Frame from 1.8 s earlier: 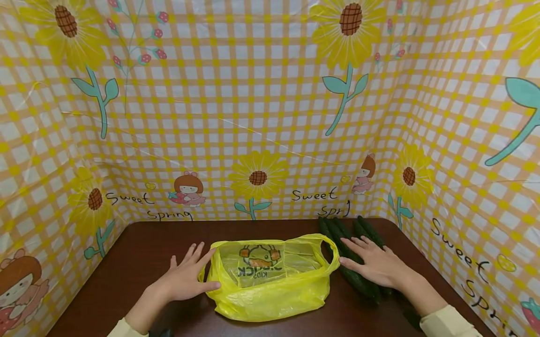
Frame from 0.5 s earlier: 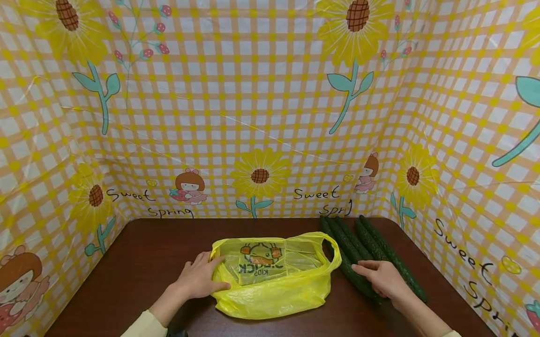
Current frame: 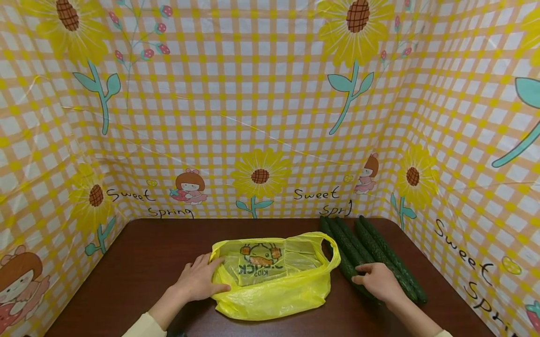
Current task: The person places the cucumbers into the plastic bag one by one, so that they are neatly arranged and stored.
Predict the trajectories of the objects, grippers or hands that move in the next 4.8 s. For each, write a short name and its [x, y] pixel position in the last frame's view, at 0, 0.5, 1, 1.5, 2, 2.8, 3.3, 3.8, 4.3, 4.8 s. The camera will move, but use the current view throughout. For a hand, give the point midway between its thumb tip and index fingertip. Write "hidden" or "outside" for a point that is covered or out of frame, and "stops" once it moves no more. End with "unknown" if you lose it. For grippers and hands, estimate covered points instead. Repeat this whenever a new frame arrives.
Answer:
dark green cucumber: [343, 257] [342, 258] [342, 259] [341, 257] [345, 257] [351, 253] [355, 244] [338, 239] [311, 246] [291, 259]
right hand: [364, 272] [363, 275] [364, 278] [364, 277] [368, 276] [371, 264] [378, 251] [368, 247] [355, 255] [343, 257]

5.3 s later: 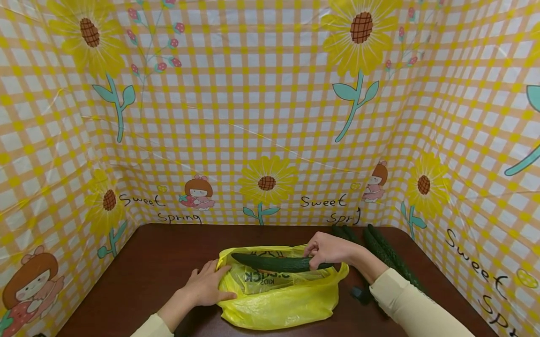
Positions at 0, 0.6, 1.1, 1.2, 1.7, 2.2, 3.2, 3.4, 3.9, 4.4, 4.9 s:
right hand: [327, 266] [314, 259] [316, 263] [313, 265] [311, 260] [313, 257] [323, 245] [332, 244] [361, 252] [380, 268] [386, 285]

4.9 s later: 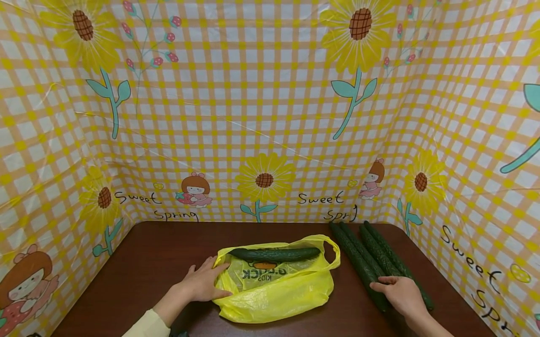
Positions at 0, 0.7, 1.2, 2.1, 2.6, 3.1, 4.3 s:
dark green cucumber: [359, 265] [357, 265] [356, 266] [356, 269] [363, 264] [370, 261] [358, 241]
right hand: [382, 281] [384, 284] [381, 289] [384, 291] [390, 280] [394, 270] [396, 250]

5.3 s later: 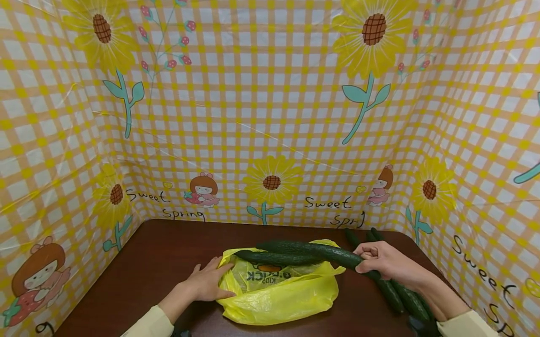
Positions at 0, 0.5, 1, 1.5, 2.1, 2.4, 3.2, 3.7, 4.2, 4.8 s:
dark green cucumber: [321, 253] [294, 259] [282, 258] [281, 269] [279, 270] [280, 270] [278, 272] stops
right hand: [368, 262] [344, 264] [330, 261] [335, 266] [332, 276] [341, 274] [340, 267] [335, 281] [356, 264] [386, 266]

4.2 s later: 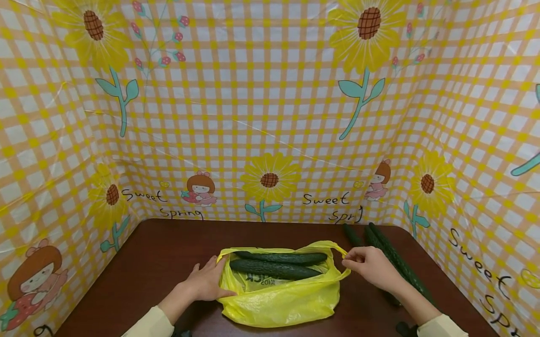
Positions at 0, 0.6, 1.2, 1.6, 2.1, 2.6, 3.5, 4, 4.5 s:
dark green cucumber: [369, 258] [369, 258] [369, 258] [371, 265] [368, 265] [367, 265] [368, 259] [368, 248] [364, 245]
right hand: [355, 260] [384, 261] [392, 275] [392, 276] [391, 282] [389, 283] [396, 274] [402, 263] [398, 256]

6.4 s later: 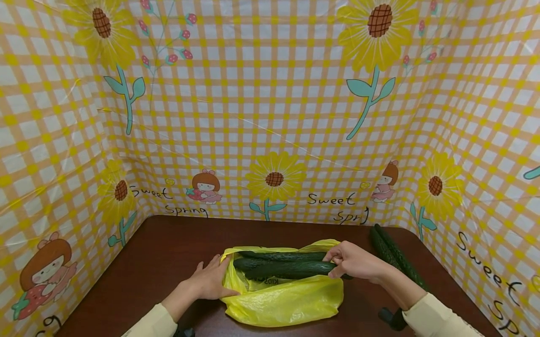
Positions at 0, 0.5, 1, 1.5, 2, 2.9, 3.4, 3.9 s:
dark green cucumber: [293, 269] [282, 268] [275, 274] [277, 278] stops
right hand: [347, 268] [332, 267] [315, 270] [316, 277] [331, 281] [346, 282] [346, 278] [342, 274]

